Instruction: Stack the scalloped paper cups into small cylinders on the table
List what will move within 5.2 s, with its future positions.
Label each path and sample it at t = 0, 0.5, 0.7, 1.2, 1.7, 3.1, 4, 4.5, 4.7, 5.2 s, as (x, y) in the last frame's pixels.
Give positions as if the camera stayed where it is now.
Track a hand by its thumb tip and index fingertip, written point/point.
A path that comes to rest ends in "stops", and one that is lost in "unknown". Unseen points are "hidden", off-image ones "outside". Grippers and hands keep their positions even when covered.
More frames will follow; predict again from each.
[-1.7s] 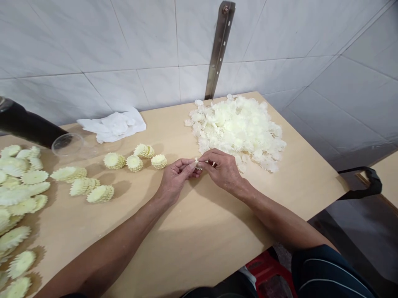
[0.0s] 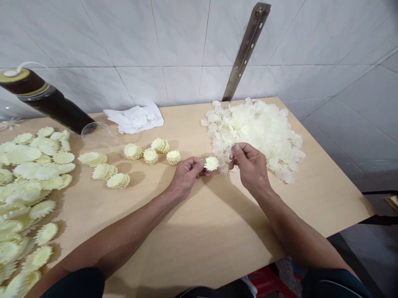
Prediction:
small stack of pale yellow scalloped paper cups: (211, 164) (213, 163) (213, 164) (214, 167) (213, 167) (213, 167) (207, 173) (205, 176) (205, 177) (202, 173)
right hand: (231, 146)/(230, 154) (238, 147)/(235, 151) (235, 147)/(233, 149) (220, 161)/(219, 159) (216, 164)/(217, 173) (236, 143)/(231, 146) (222, 154)/(224, 155) (216, 164)/(215, 155) (216, 163)/(214, 157) (222, 157)/(223, 151)

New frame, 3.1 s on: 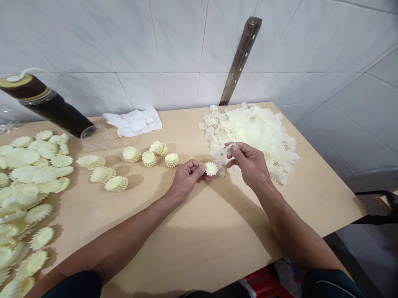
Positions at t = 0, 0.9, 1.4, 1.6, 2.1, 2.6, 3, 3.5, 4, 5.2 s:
small stack of pale yellow scalloped paper cups: (211, 169) (204, 175) (203, 177) (203, 178) (200, 175) (201, 175) (204, 176) (204, 171) (207, 169) (209, 166)
left hand: (209, 165)/(205, 169) (208, 164)/(209, 170) (210, 163)/(209, 172) (212, 166)/(208, 174) (208, 163)/(205, 169) (209, 163)/(209, 171) (213, 165)/(212, 169) (208, 175)/(208, 160) (207, 173)/(207, 162) (209, 164)/(206, 169)
right hand: (232, 146)/(228, 149) (219, 156)/(221, 157) (213, 165)/(212, 157) (213, 165)/(211, 159) (219, 158)/(220, 153) (248, 140)/(262, 121) (213, 164)/(212, 163) (255, 138)/(256, 132) (208, 170)/(210, 167) (214, 163)/(212, 171)

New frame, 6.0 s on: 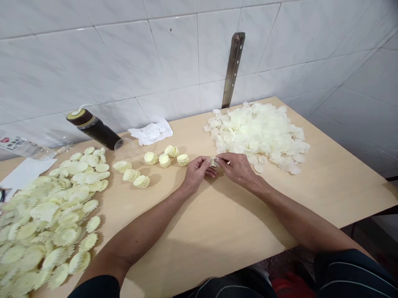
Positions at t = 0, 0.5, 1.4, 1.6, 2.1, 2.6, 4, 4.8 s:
right hand: (218, 159)/(216, 163) (219, 155)/(215, 157) (226, 148)/(227, 144) (230, 145)/(232, 142) (242, 134)/(247, 140) (245, 134)/(256, 134) (216, 160)/(218, 168) (230, 142)/(232, 144)

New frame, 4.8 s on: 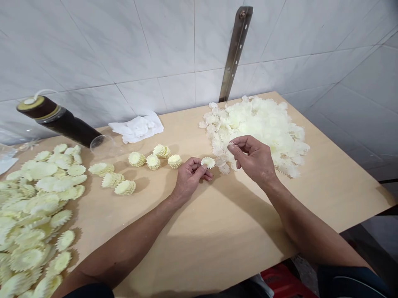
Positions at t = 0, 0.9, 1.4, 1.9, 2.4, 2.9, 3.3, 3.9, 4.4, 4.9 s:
small stack of pale yellow scalloped paper cups: (208, 163) (212, 166) (213, 167) (213, 169) (212, 168) (211, 169) (209, 163) (213, 168) stops
left hand: (210, 164)/(205, 165) (213, 166)/(208, 167) (214, 166)/(210, 168) (214, 169)/(211, 171) (213, 168)/(211, 169) (211, 164)/(210, 169) (210, 163)/(207, 168) (212, 164)/(210, 169) stops
right hand: (229, 144)/(231, 146) (262, 131)/(264, 132) (266, 126)/(263, 124) (212, 165)/(216, 168) (215, 164)/(213, 170) (214, 163)/(209, 167) (223, 152)/(221, 157) (269, 125)/(274, 128) (264, 127)/(263, 128) (210, 163)/(216, 170)

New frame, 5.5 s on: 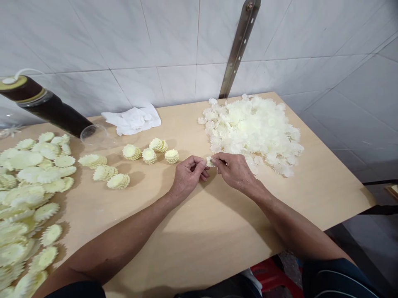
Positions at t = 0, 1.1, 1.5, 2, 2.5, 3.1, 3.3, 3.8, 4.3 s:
right hand: (213, 159)/(213, 168) (206, 167)/(213, 167) (210, 162)/(209, 159) (211, 162)/(206, 158) (213, 162)/(210, 164) (212, 167)/(209, 172) (214, 165)/(211, 164) (214, 164)/(208, 159) (214, 164)/(207, 162)

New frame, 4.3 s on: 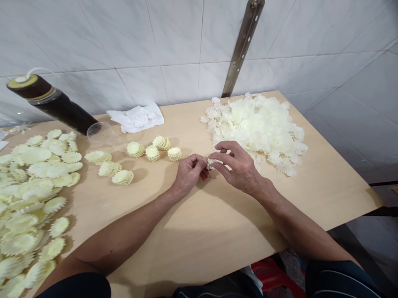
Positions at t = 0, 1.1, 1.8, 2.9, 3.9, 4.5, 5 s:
right hand: (216, 162)/(209, 159) (215, 166)/(210, 170) (247, 133)/(245, 134) (213, 159)/(216, 166) (213, 160)/(210, 158) (218, 155)/(217, 157) (256, 132)/(254, 127)

